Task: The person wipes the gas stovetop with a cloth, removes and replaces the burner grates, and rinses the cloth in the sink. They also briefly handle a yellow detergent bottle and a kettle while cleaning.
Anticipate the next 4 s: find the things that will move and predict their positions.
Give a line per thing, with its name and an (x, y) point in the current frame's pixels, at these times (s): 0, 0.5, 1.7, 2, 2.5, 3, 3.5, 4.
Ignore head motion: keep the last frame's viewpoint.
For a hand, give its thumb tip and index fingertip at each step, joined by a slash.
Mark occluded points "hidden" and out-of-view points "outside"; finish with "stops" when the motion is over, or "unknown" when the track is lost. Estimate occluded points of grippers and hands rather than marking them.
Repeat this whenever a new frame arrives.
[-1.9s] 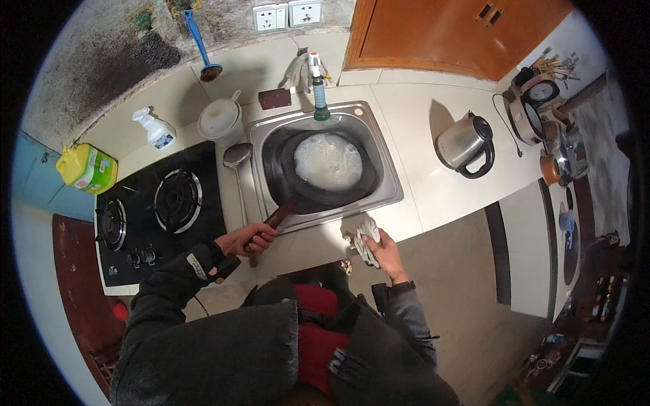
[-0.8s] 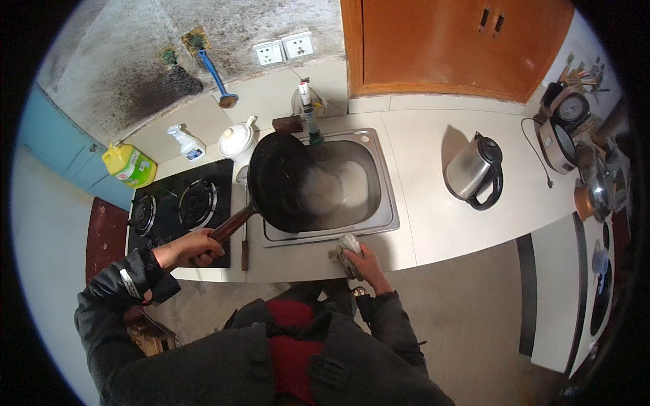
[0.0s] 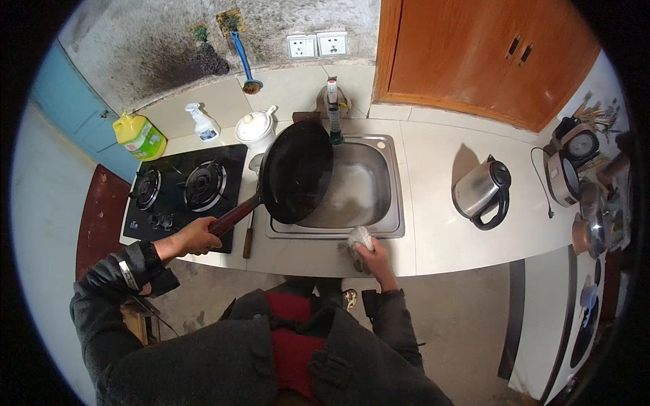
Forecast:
black wok with wooden handle: (297, 173) (293, 176) (331, 185) (332, 185) (334, 186) (337, 190) (338, 184) (338, 184)
grey-white cleaning cloth: (360, 247) (372, 238) (365, 210) (363, 206) (353, 202) (330, 193) stops
left hand: (222, 247)/(222, 230) (214, 239)/(218, 226) (249, 229)/(251, 227) (254, 229)/(250, 227) (257, 223)/(255, 222) (254, 217)/(257, 208) (310, 191)/(313, 181) (377, 196)/(382, 191)
right hand: (357, 244)/(359, 238) (370, 233)/(372, 228) (366, 204)/(372, 201) (361, 200)/(369, 201) (354, 191)/(358, 192) (361, 185)/(363, 185) (497, 216)/(511, 217) (484, 216)/(487, 214)

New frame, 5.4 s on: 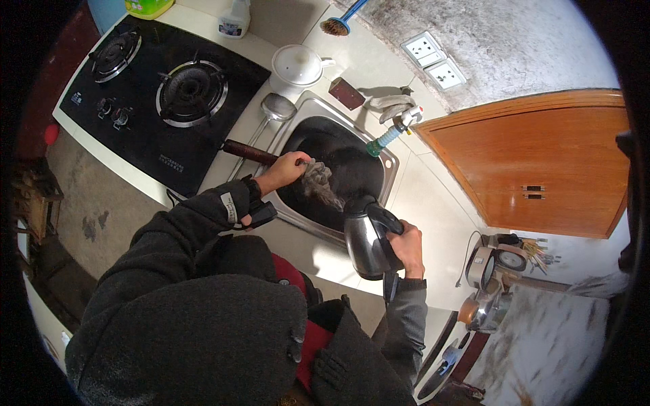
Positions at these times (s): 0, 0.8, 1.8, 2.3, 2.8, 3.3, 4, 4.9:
grey-white cleaning cloth: (320, 183) (319, 182) (332, 175) stops
stainless steel electric kettle: (371, 239) (367, 238) (374, 241) (379, 243) (391, 242) (422, 241) (420, 242) (434, 240)
left hand: (304, 167)/(309, 159) (303, 166)/(308, 157) (289, 149)/(294, 141) (308, 166)/(313, 158) (310, 169)/(316, 161) (323, 178)/(327, 171) (326, 185)/(329, 175) (305, 166)/(308, 157)
right hand: (392, 234)/(394, 226) (385, 233)/(387, 224) (391, 234)/(393, 225) (395, 236)/(396, 227) (415, 252)/(415, 244) (432, 262)/(434, 265) (424, 264)/(425, 266) (421, 151)/(422, 143)

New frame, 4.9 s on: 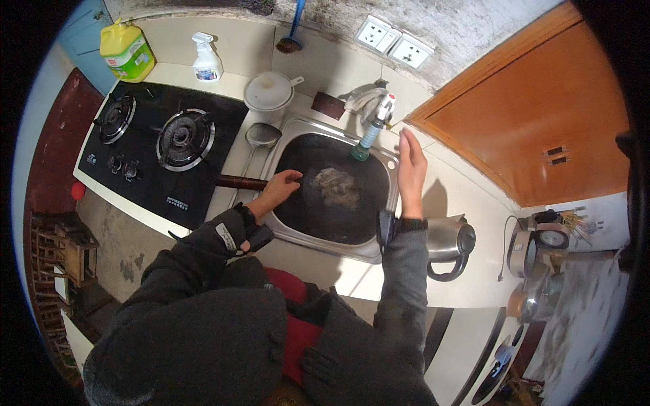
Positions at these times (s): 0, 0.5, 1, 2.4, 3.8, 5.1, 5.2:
grey-white cleaning cloth: (336, 187) (336, 187) (336, 187) (331, 185) (345, 190) (318, 191) (323, 191)
left hand: (298, 185)/(301, 175) (308, 182)/(312, 174) (315, 183)/(317, 178) (316, 182)/(317, 178) (326, 190)/(322, 183) (315, 186)/(313, 186) (324, 189)/(322, 188)
right hand: (403, 140)/(405, 132) (396, 109)/(397, 102) (395, 110)/(395, 102) (327, 204)/(328, 195) (361, 191)/(364, 176) (365, 180)/(365, 176) (358, 193)/(358, 189)

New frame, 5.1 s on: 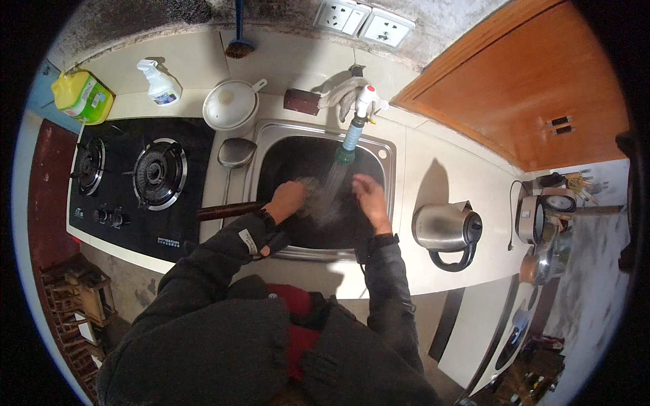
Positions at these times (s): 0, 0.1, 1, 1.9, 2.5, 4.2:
grey-white cleaning cloth: (309, 196) (313, 196) (315, 200) (318, 199) (353, 189) (309, 198)
left hand: (304, 193)/(302, 192) (314, 195)/(311, 194) (305, 202)/(304, 198) (331, 197)/(331, 195) (345, 183)/(350, 177) (312, 192)/(310, 180)
right hand: (356, 180)/(356, 174) (350, 195)/(350, 189) (360, 246)/(359, 240) (348, 229)/(348, 220) (355, 189)/(362, 180) (312, 197)/(320, 184)

